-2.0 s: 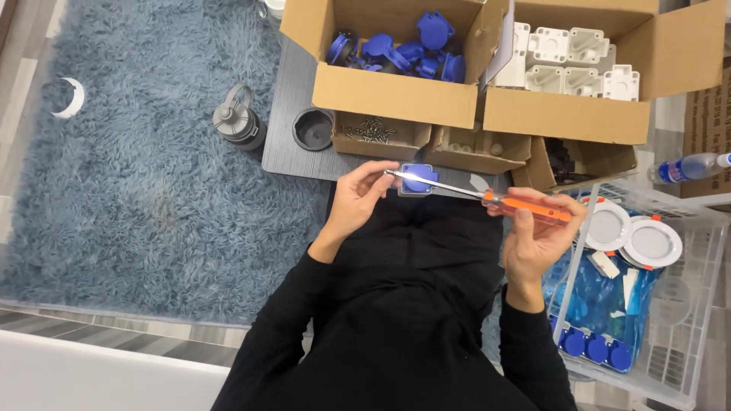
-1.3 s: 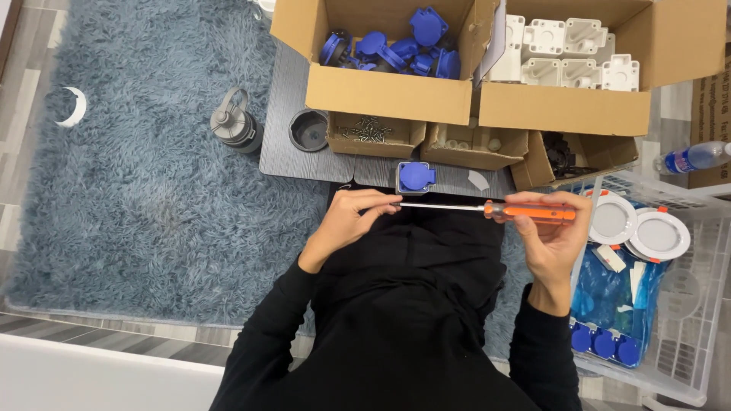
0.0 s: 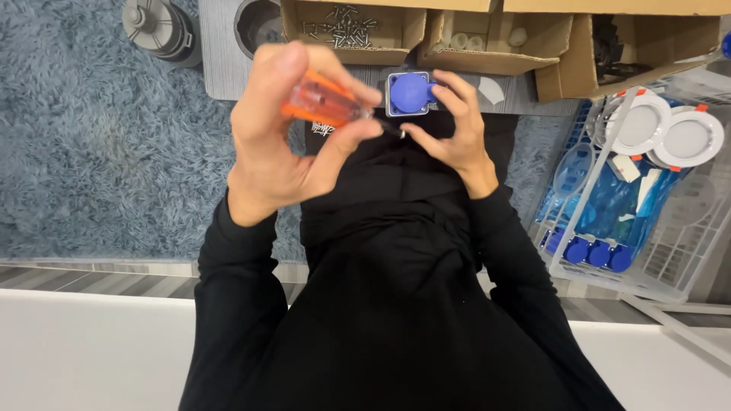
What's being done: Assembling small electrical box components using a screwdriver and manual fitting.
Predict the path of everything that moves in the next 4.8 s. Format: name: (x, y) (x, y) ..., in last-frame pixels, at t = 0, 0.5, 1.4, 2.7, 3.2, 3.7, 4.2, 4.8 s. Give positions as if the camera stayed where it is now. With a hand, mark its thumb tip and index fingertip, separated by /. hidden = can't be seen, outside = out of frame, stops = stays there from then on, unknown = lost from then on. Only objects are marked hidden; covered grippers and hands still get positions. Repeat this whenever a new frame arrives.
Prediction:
orange-handled screwdriver: (354, 112) (390, 82) (393, 83) (434, 113) (425, 118) (425, 124) (419, 112) (420, 131)
left hand: (379, 118)/(306, 49) (422, 102)/(411, 32) (395, 83)/(427, 52) (433, 114)/(487, 63) (441, 119)/(471, 74) (448, 140)/(472, 79) (446, 120)/(466, 69) (416, 107)/(475, 68)

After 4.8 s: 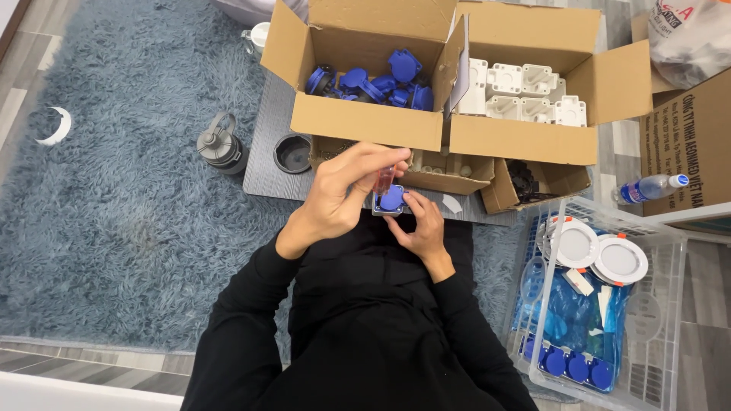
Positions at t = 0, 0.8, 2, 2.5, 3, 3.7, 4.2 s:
orange-handled screwdriver: (384, 183) (387, 175) (385, 184) (385, 187) (387, 185) (377, 188) (307, 158)
white socket box with blue lid: (389, 200) (389, 200) (391, 201) (390, 202) (390, 204) (394, 213) (388, 214)
left hand: (381, 170)/(409, 153) (390, 176)/(410, 151) (403, 191)/(405, 156) (405, 196)/(406, 164) (392, 194)/(402, 165) (390, 209)/(388, 161) (306, 166)/(241, 140)
right hand: (386, 215)/(406, 192) (385, 215)/(406, 192) (384, 215)/(405, 193) (385, 215)/(405, 194) (385, 218)/(405, 196) (392, 229)/(407, 208) (388, 230)/(404, 211)

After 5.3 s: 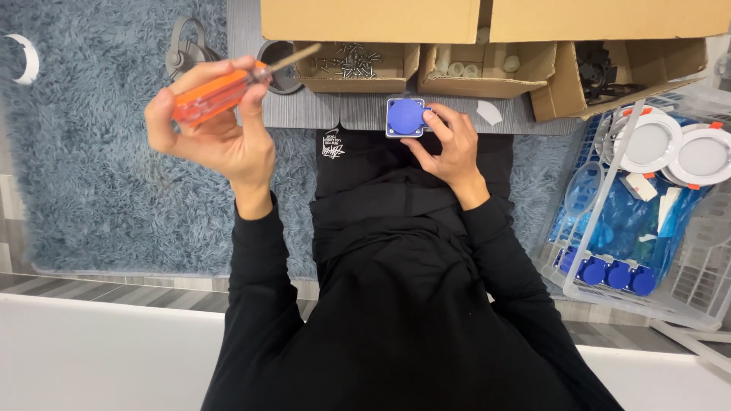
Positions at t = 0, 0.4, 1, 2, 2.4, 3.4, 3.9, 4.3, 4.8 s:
orange-handled screwdriver: (254, 75) (253, 100) (320, 149) (322, 145) (277, 133) (362, 62) (363, 66) (369, 69) (371, 71)
small metal screw: hidden (355, 55) (431, 152) (426, 151) (379, 131) (373, 107) hidden hidden hidden
left hand: (254, 80)/(169, 94) (241, 105)/(133, 125) (302, 155)/(203, 124) (314, 146)/(222, 117) (275, 132)/(145, 123) (401, 71)/(357, 40) (412, 73)/(389, 34) (408, 74)/(394, 30) (417, 82)/(402, 35)
right hand: (405, 134)/(425, 111) (404, 135)/(425, 112) (424, 163)/(440, 144) (423, 157)/(434, 157) (391, 147)/(400, 136) (392, 136)/(393, 136) stops

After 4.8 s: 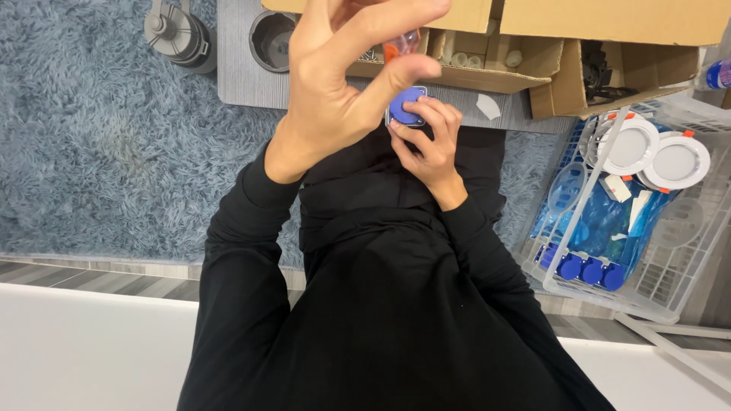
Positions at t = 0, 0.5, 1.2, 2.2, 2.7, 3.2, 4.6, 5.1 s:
orange-handled screwdriver: (396, 50) (408, 39) (405, 56) (407, 47) (401, 43) (406, 43) (419, 38) (409, 47)
left hand: (443, 66)/(437, 13) (437, 53)/(438, 10) (445, 67)/(441, 12) (435, 53)/(436, 9) (434, 55)/(421, 8) (440, 50)/(436, 8) (433, 48)/(439, 8) (411, 32)/(432, 1)

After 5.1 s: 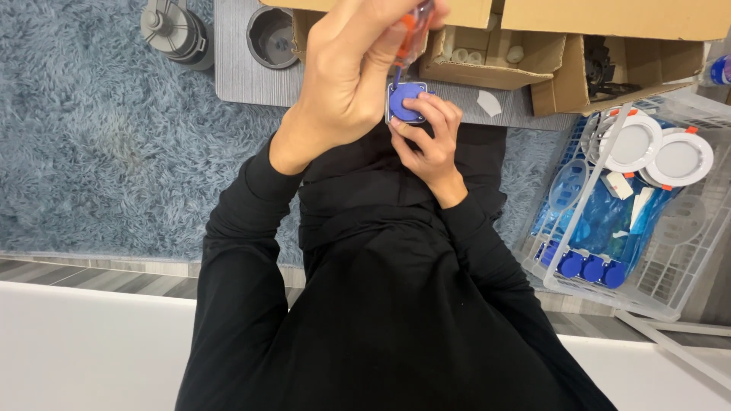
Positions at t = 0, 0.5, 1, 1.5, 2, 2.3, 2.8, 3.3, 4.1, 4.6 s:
orange-handled screwdriver: (408, 43) (416, 46) (420, 33) (404, 36) (419, 26) (412, 35) (343, 96) (292, 144) (247, 167) (247, 167)
white socket box with blue lid: (407, 103) (407, 102) (407, 99) (405, 101) (406, 101) (406, 101) (406, 100) (407, 101) (382, 155) (388, 142)
left hand: (410, 28)/outside (417, 36)/outside (424, 46)/outside (436, 57)/outside (426, 46)/outside (425, 57)/outside (371, 121)/(355, 42) (297, 152)/(301, 132) (366, 148)/(382, 116) (399, 173)/(379, 115)
right hand: (394, 121)/(396, 124) (395, 121)/(397, 124) (394, 120)/(397, 123) (393, 121)/(397, 123) (393, 120)/(396, 122) (393, 120)/(395, 121) (389, 119)/(391, 118) (381, 117)/(419, 84) (370, 175)/(393, 136) (403, 172)/(419, 107)

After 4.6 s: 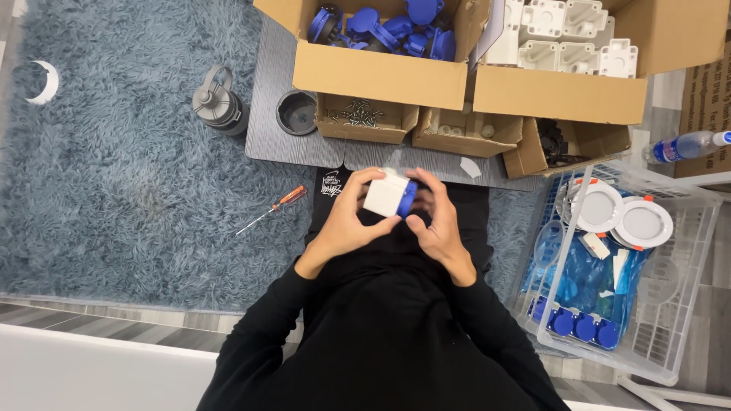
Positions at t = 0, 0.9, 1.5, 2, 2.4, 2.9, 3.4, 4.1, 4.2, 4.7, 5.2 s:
white socket box with blue lid: (391, 195) (403, 208) stops
left hand: (399, 221)/(384, 175) (398, 233)/(399, 188) (391, 213)/(397, 180) (401, 234)/(403, 192) (395, 218)/(395, 178) (401, 237)/(404, 191) (401, 230)/(401, 181) (395, 222)/(396, 184) (397, 223)/(397, 183) (402, 236)/(398, 176) (394, 214)/(398, 187)
right hand: (403, 218)/(416, 170) (408, 229)/(414, 177) (399, 226)/(406, 202) (417, 222)/(418, 182) (396, 229)/(416, 192) (419, 226)/(418, 182) (398, 228)/(416, 189) (400, 227)/(415, 189) (400, 228)/(414, 189) (406, 220)/(419, 183) (398, 232)/(416, 190)

